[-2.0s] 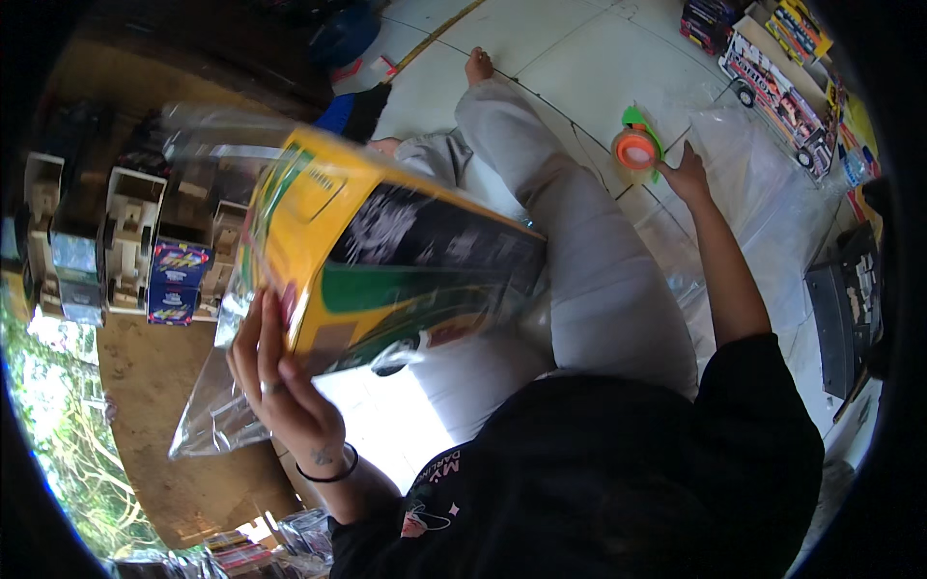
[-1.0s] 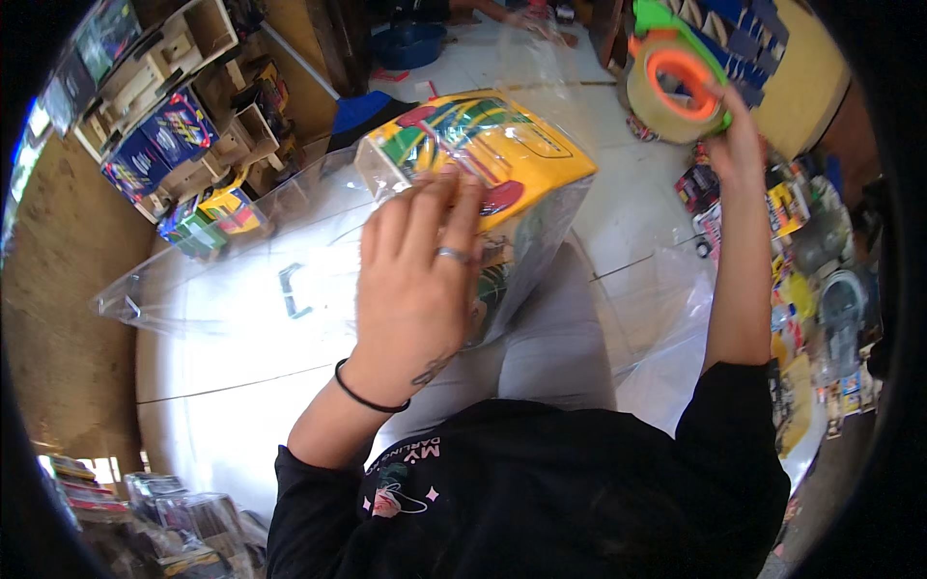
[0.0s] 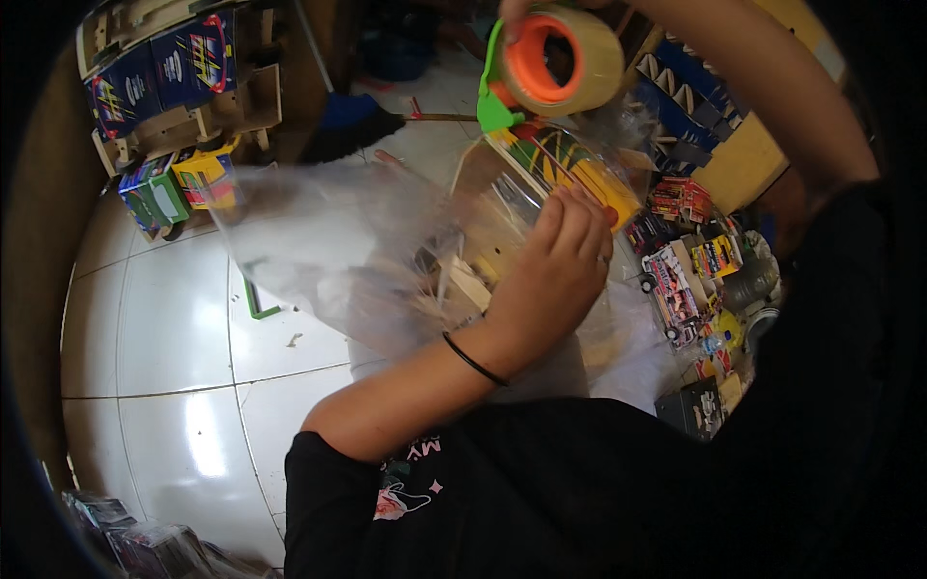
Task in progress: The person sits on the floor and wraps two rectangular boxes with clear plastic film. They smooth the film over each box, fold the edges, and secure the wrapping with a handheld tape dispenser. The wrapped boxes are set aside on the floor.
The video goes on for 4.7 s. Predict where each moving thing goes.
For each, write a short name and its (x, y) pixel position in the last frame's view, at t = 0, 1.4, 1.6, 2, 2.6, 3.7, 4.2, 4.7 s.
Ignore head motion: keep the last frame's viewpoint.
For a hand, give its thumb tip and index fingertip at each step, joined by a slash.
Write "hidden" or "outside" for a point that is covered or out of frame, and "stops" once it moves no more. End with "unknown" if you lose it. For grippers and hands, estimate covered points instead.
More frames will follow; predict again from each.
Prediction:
yellow and green wooden toy bus: (521, 217) (540, 223) (528, 222) (537, 220) (527, 225) (549, 217) (515, 208) (417, 242)
green and orange tape dispenser: (547, 65) (638, 331) (613, 360) (590, 337) (600, 338) (600, 338) (600, 338) hidden
clear plastic wrapping film: (384, 246) (430, 232) (420, 202) (432, 208) (427, 229) (418, 219) (417, 185) (399, 152)
left hand: (577, 251)/(588, 198) (555, 291)/(618, 235) (530, 295)/(583, 240) (481, 382)/(529, 340) (205, 246)/(200, 245) (198, 298)/(171, 306) (379, 256)/(294, 225) outside
right hand: (511, 45)/(521, 51) (643, 354)/(626, 321) (615, 342)/(602, 323) (599, 338)/(604, 334) (539, 316)/(584, 264) (514, 265)/(555, 183) (484, 302)/(519, 251) (449, 366)/(479, 295)

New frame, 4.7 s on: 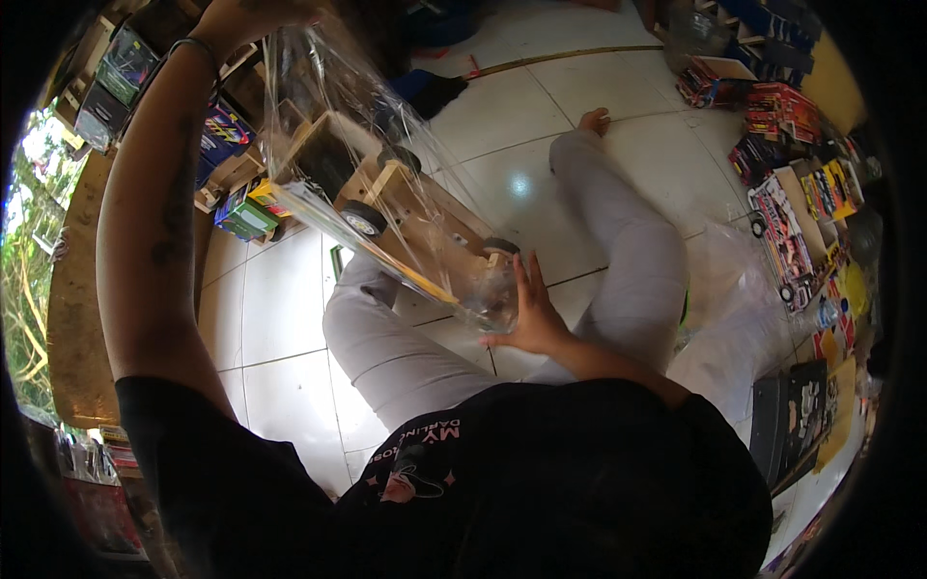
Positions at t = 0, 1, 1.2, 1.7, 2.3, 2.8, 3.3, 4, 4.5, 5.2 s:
yellow and green wooden toy bus: (403, 224) (484, 254) stops
clear plastic wrapping film: (362, 152) (464, 232) (462, 233) (448, 222) (468, 206) (467, 203) (470, 214) (476, 210) (445, 221) (465, 215)
left hand: (298, 15)/(284, 12) (281, 256)/(263, 279) (267, 265)/(270, 273) (242, 256)/(226, 257) (441, 186)/(444, 190) (451, 203)/(446, 189) (451, 201)/(451, 208) (460, 198)/(461, 206) (248, 268)/(244, 271) (454, 201)/(462, 207)
right hand: (484, 331)/(517, 256) (643, 147)/(636, 133) (642, 157)/(633, 146) (675, 97)/(697, 90) (492, 174)/(486, 163) (472, 197)/(473, 194) (471, 195)/(474, 188) (511, 200)/(502, 173) (478, 202)/(496, 205) (475, 219)/(461, 197)

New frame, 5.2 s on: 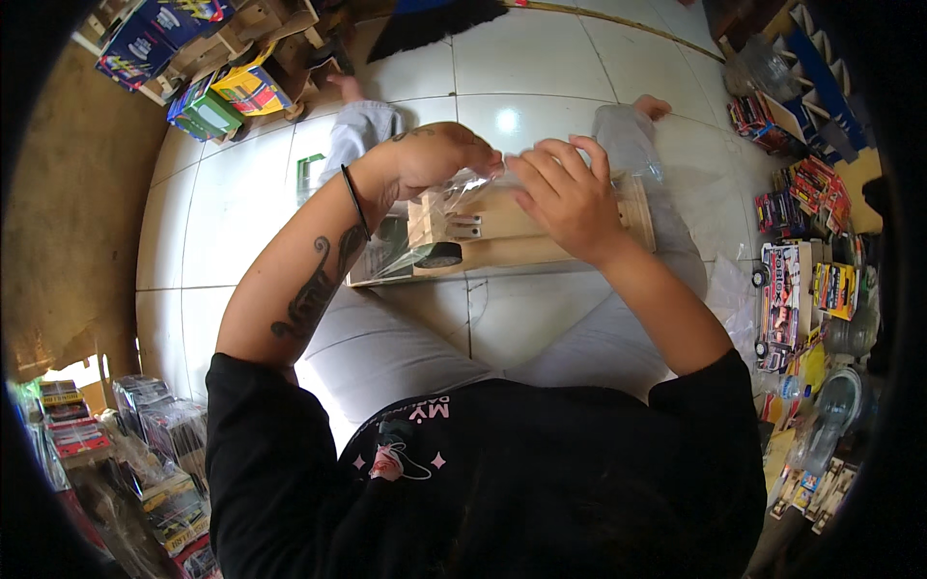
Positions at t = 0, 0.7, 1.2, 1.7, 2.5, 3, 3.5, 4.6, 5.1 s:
clear plastic wrapping film: (500, 177) (535, 186) (500, 189) (491, 191) (513, 192) (516, 194) (529, 196) (517, 195) (508, 195)
left hand: (493, 155)/(497, 163) (500, 193)/(493, 191) (465, 209)/(457, 198) (275, 157)/(264, 136) (507, 184)/(506, 189) (510, 203)/(501, 201) (503, 199)/(497, 202) (482, 201)/(481, 181) (494, 190)/(494, 189)
right hand: (516, 189)/(510, 158) (758, 195)/(760, 182) (524, 197)/(534, 193) (529, 190)/(538, 195) (524, 211)/(523, 183) (524, 205)/(528, 197) (770, 208)/(770, 196) (531, 201)/(535, 202) (522, 212)/(526, 193)

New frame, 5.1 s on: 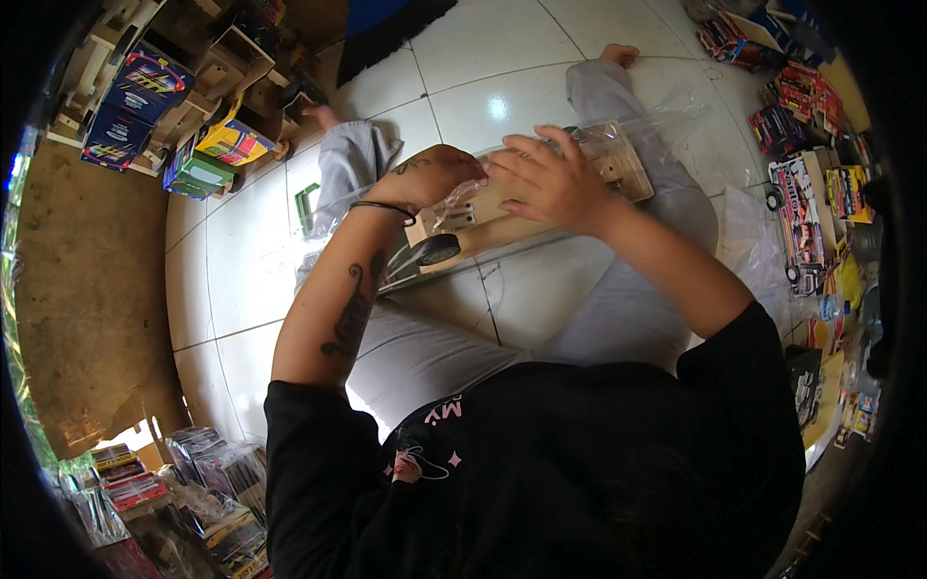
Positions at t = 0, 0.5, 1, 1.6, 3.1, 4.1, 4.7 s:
clear plastic wrapping film: (490, 177) (493, 185) (505, 184) (481, 196) (501, 179) (513, 195) (499, 190)
left hand: (476, 176)/(478, 175) (480, 195)/(477, 195) (481, 195)/(479, 195) (355, 258)/(348, 247) (492, 181)/(489, 187) (492, 205)/(489, 207) (491, 202)/(487, 191)
right hand: (505, 189)/(504, 170) (507, 190)/(508, 182) (705, 113)/(698, 98) (501, 194)/(507, 190) (510, 184)/(512, 167) (694, 151)/(683, 134) (505, 201)/(510, 192)

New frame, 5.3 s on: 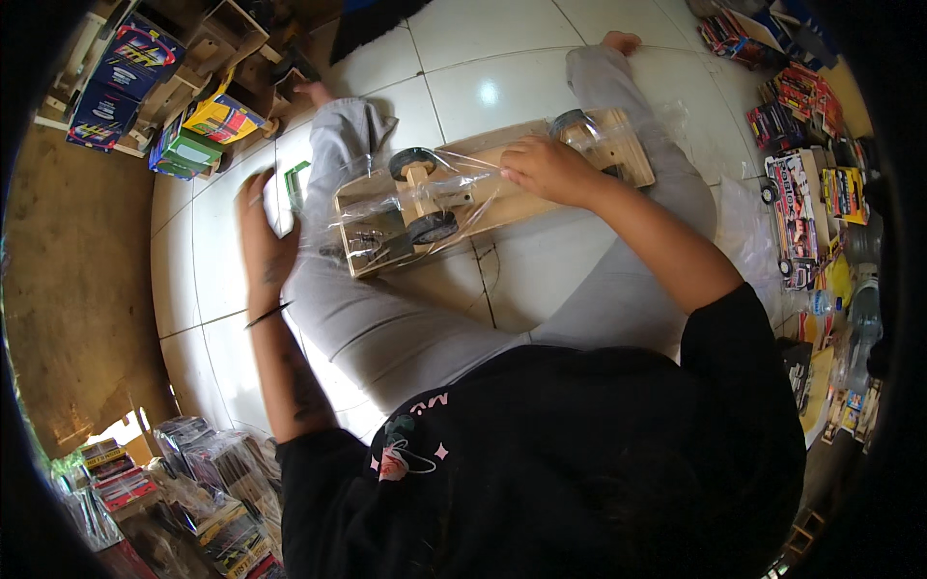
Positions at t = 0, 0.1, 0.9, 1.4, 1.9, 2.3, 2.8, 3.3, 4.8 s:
yellow and green wooden toy bus: (492, 188) (492, 188) (504, 182) (491, 154) (480, 169) (480, 166) (483, 170) (489, 163) (485, 154)
green and orange tape dispenser: hidden hidden hidden (762, 170) (479, 82) (470, 68) (521, 137) (581, 256) (704, 241)
clear plastic wrapping film: (485, 174) (487, 170) (511, 149) (502, 123) (477, 150) (475, 150) (475, 151) (499, 140) (499, 124)
left hand: (310, 212)/(293, 169) (426, 187)/(413, 140) (501, 154)/(484, 161) (502, 124)/(488, 143) (507, 127)/(498, 145) (512, 131)/(505, 148) (501, 140)/(501, 144) (502, 135)/(492, 147) (489, 104)/(480, 118)
right hand: (506, 174)/(512, 169) (506, 174)/(511, 168) (684, 258)/(691, 264) (768, 179)/(769, 168) (478, 59)/(478, 50) (461, 57)/(470, 56) (550, 126)/(539, 95) (600, 268)/(594, 223) (480, 184)/(544, 163)

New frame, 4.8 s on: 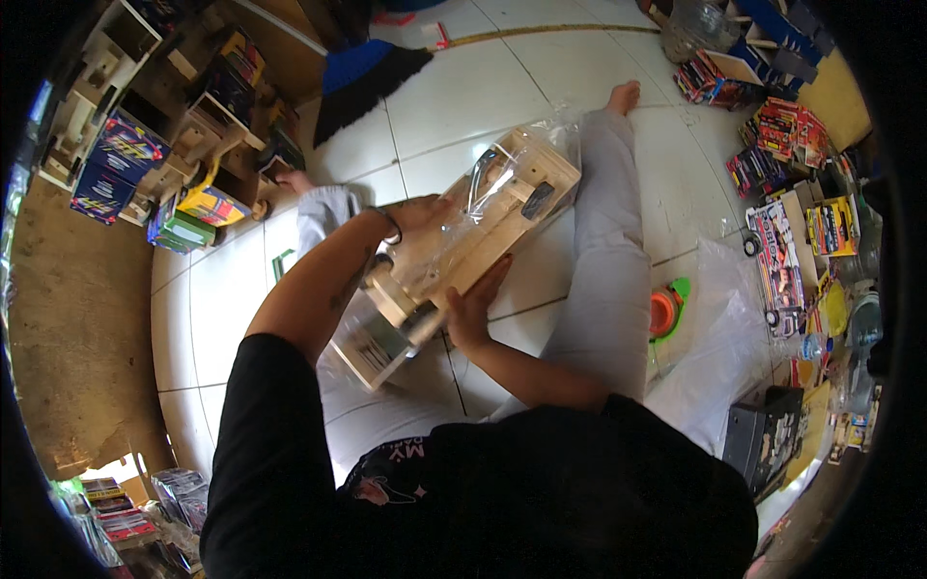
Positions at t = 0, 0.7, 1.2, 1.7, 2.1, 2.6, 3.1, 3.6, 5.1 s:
yellow and green wooden toy bus: (452, 249) (524, 296) (536, 360) (539, 376) (539, 376) (539, 376) (539, 376) (544, 380) (530, 381)
green and orange tape dispenser: (665, 311) (665, 311) (665, 311) (665, 311) (665, 311) (665, 311) (665, 311) (665, 311) (670, 273)
clear plastic wrapping film: (463, 220) (496, 127) (501, 220) (534, 188) (548, 206) (535, 198) (543, 238) (554, 421) (512, 456)
left hand: (453, 200)/(449, 210) (367, 226)/(482, 225) (339, 459)/(353, 261) (453, 175)/(436, 94) (500, 143)/(496, 106) (386, 147)/(422, 57) (423, 563)/outside (517, 485)/(521, 534) (472, 501)/(509, 505)
right hand: (442, 286)/(507, 257) (555, 179)/(512, 161) (543, 122)/outside (579, 256)/(541, 79) (496, 237)/(494, 136) (524, 249)/(500, 140) (485, 272)/(456, 220) (502, 365)/(477, 296) (652, 289)/(656, 303)

